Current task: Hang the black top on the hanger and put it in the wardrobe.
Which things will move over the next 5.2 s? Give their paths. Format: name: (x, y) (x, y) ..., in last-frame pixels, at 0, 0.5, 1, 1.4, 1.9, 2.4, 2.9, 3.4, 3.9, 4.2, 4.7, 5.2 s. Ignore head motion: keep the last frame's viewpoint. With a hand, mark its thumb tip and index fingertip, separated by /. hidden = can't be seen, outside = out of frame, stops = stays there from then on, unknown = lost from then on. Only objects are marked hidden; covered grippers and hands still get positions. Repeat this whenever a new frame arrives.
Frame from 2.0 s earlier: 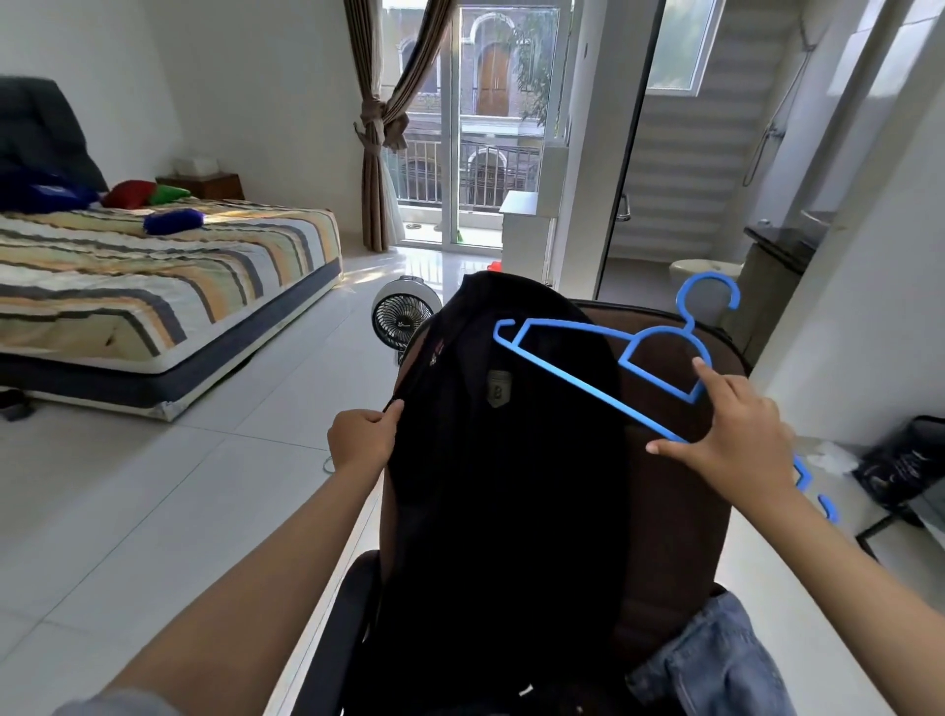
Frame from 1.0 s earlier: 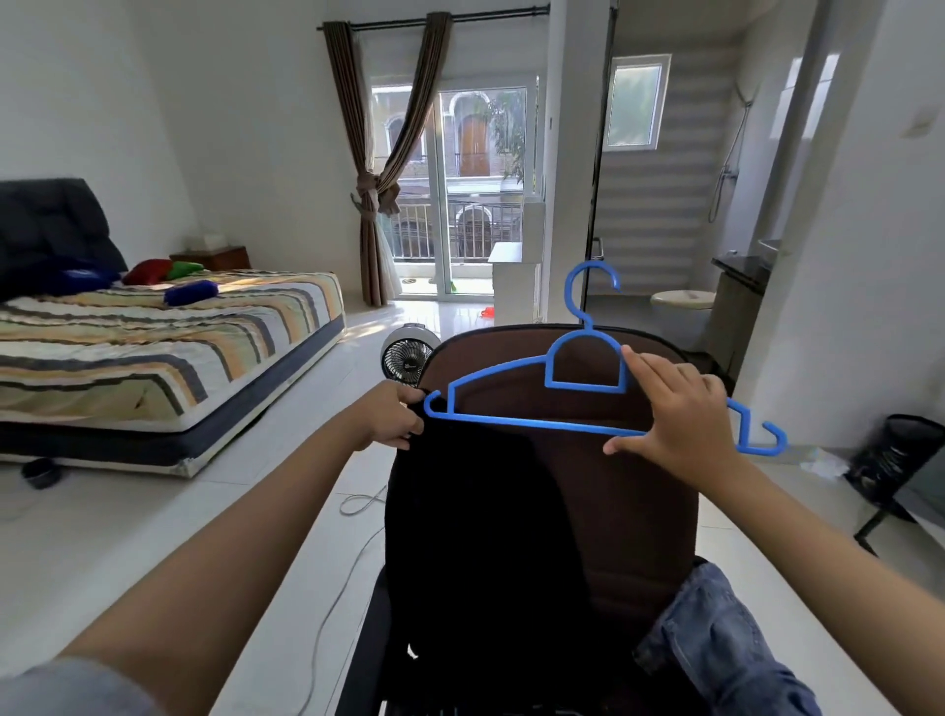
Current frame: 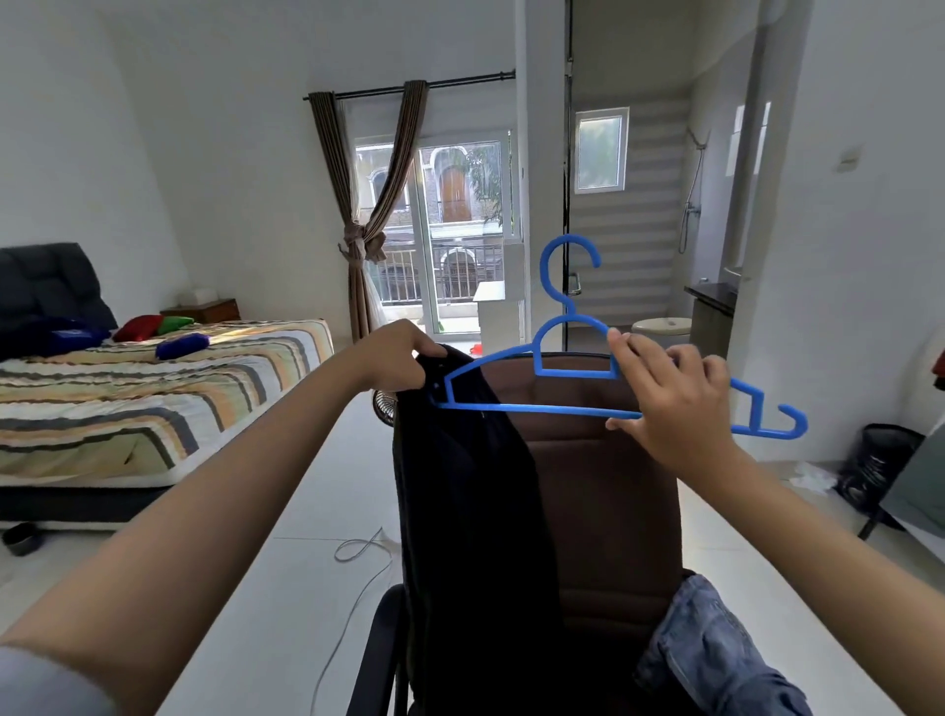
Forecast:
blue plastic hanger: (574, 362) (543, 355) (548, 339) (539, 344) (473, 329) (481, 358) (536, 369) (552, 353) (566, 349) (627, 386) (868, 487) hidden
black long-sleeved top: (480, 539) (480, 523) (473, 502) (443, 515) (431, 524) (475, 541) (518, 550) (534, 546) (543, 545) (560, 588) outside hidden
left hand: (409, 374)/(447, 356) (493, 350)/(513, 321) (483, 329)/(516, 288) (475, 324)/(505, 296) (411, 315)/(436, 279) (418, 343)/(446, 315) (467, 360)/(490, 334) (431, 362)/(442, 326) (430, 369)/(444, 348) (478, 396)/(494, 377) (547, 459)/(567, 426) outside
right hand: (618, 428)/(626, 331) (566, 434)/(593, 334) (547, 417)/(592, 310) (538, 430)/(564, 347) (570, 497)/(579, 479) (628, 409)/(628, 404) (613, 371)/(608, 358) (629, 355)/(628, 339) (650, 340)/(642, 319) (599, 409)/(607, 325) (799, 520)/(795, 381) unknown

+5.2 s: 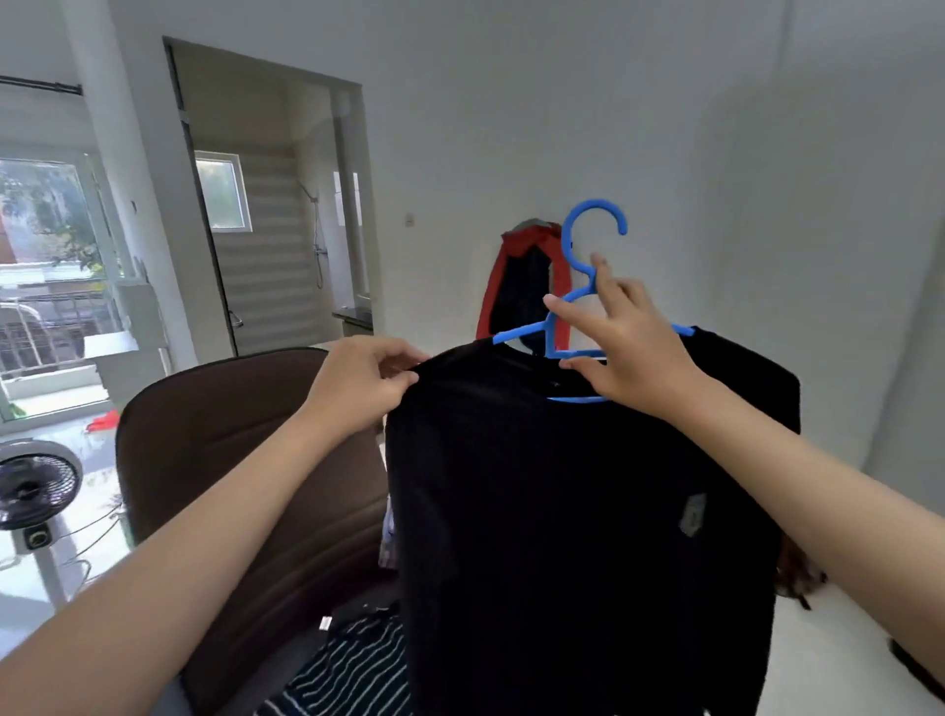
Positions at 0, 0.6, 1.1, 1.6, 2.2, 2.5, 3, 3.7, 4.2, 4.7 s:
blue plastic hanger: (582, 334) outside hidden hidden hidden hidden hidden hidden hidden hidden
black long-sleeved top: (583, 539) outside hidden hidden hidden hidden hidden hidden hidden outside
left hand: (411, 377)/(434, 361) (617, 440)/(660, 397) outside unknown
right hand: (572, 368)/(554, 303) (918, 478)/(901, 356) outside unknown

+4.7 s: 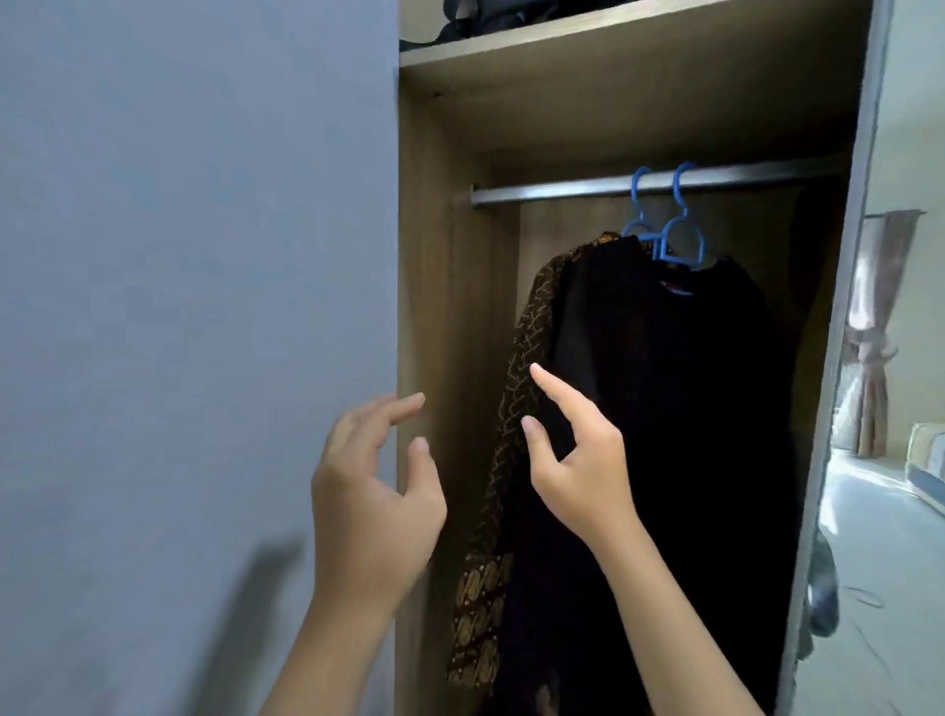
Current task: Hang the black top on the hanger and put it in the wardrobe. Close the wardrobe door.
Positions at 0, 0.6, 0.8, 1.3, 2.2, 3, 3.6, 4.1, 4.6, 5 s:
white wardrobe door: (199, 354) (149, 436) (132, 451) (379, 546) (584, 424) (580, 414) (727, 533) hidden hidden hidden
left hand: (420, 439)/(432, 396) outside outside outside (761, 667)/(765, 537) (812, 691)/(786, 568) outside outside outside unknown
right hand: (523, 421)/(531, 365) outside outside outside (790, 537)/(848, 433) (838, 545)/(881, 456) outside outside unknown

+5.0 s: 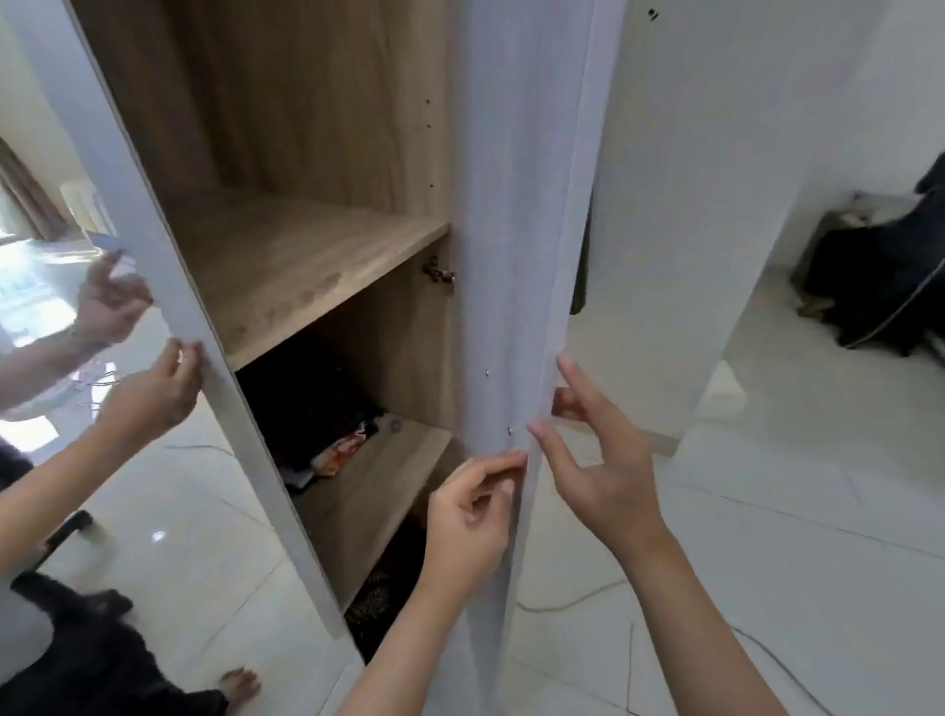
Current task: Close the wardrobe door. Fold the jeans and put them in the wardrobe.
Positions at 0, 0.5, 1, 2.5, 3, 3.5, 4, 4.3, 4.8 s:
white wardrobe door: (517, 266) (588, 245) (581, 203) outside stops
left hand: (509, 481)/(524, 458) (624, 398)/(616, 333) (673, 322)/(627, 250) outside unknown
right hand: (534, 423)/(561, 357) (694, 372)/(722, 298) (726, 289)/(761, 228) outside unknown

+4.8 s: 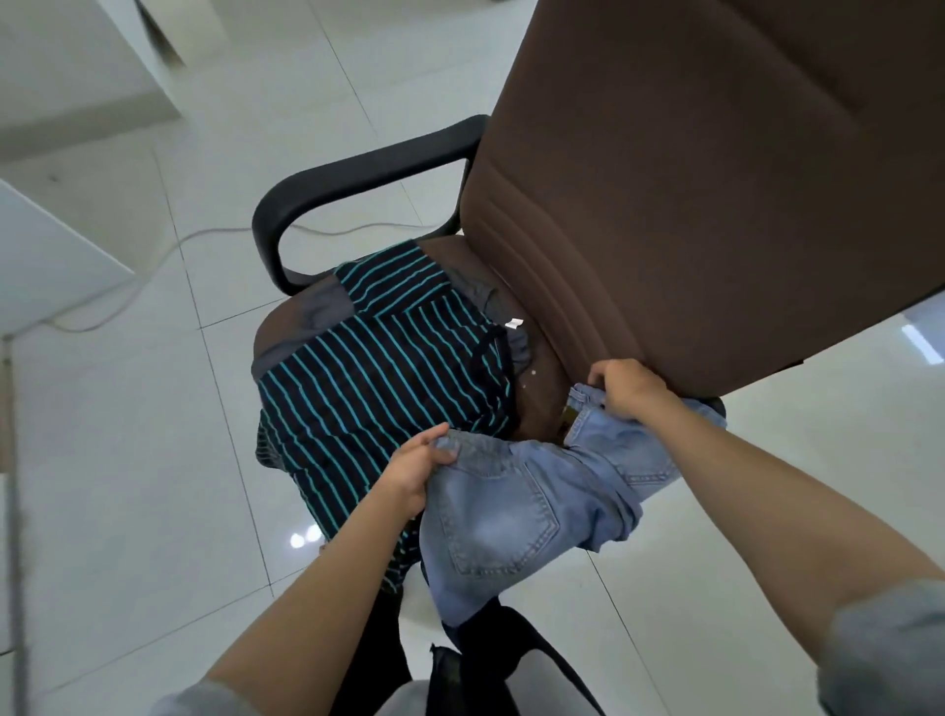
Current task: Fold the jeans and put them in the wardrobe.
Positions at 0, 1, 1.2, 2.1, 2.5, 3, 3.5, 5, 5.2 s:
blue jeans: (539, 495) (541, 459) (535, 484) outside hidden hidden hidden hidden hidden
left hand: (456, 453)/(452, 428) (451, 417)/(444, 392) (459, 460)/(449, 431) unknown
right hand: (604, 392)/(591, 391) (648, 366)/(626, 331) (670, 417)/(654, 371) unknown

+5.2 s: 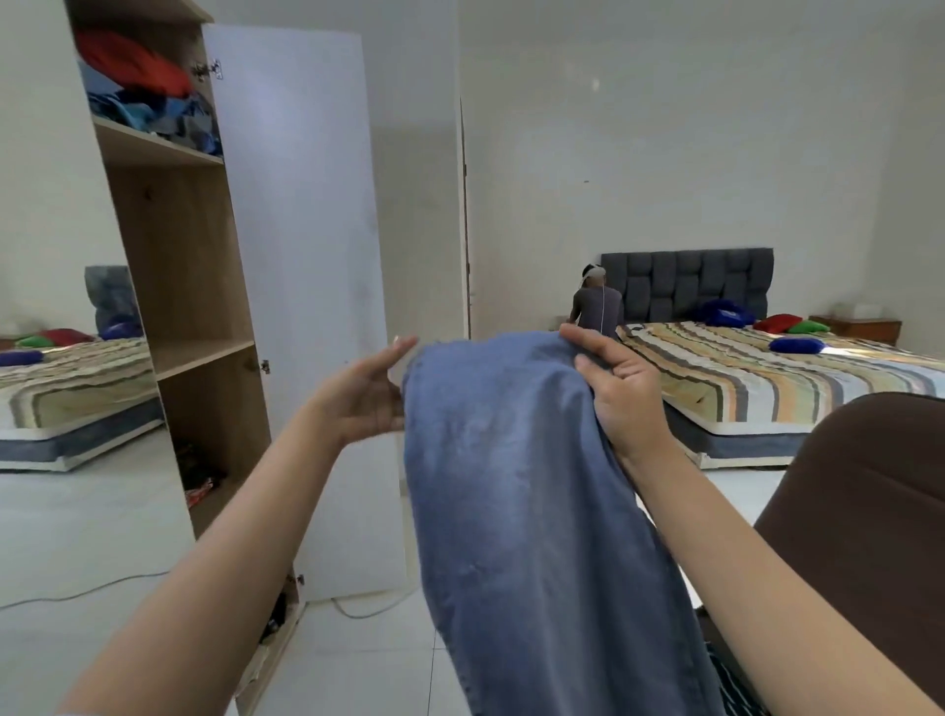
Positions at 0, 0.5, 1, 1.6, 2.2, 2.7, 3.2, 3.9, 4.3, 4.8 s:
blue jeans: (539, 517) (528, 539) (493, 512) (508, 535) (562, 541) (521, 539) (496, 555) (518, 560) (514, 545) (507, 539)
left hand: (421, 340)/(438, 347) (478, 452)/(482, 409) (466, 385)/(474, 347) (400, 411)/(412, 372) (488, 491)/(484, 435) (462, 396)/(469, 359) (428, 430)/(409, 337) (433, 415)/(421, 366) (440, 380)/(435, 340) (448, 409)/(412, 319)
right hand: (575, 361)/(560, 333) (606, 382)/(589, 362) (551, 479)/(617, 405) (549, 399)/(529, 388) (568, 381)/(582, 343) (620, 403)/(636, 367) (546, 411)/(552, 388) (552, 411)/(553, 346) (596, 368)/(605, 344) (580, 367)/(594, 320)

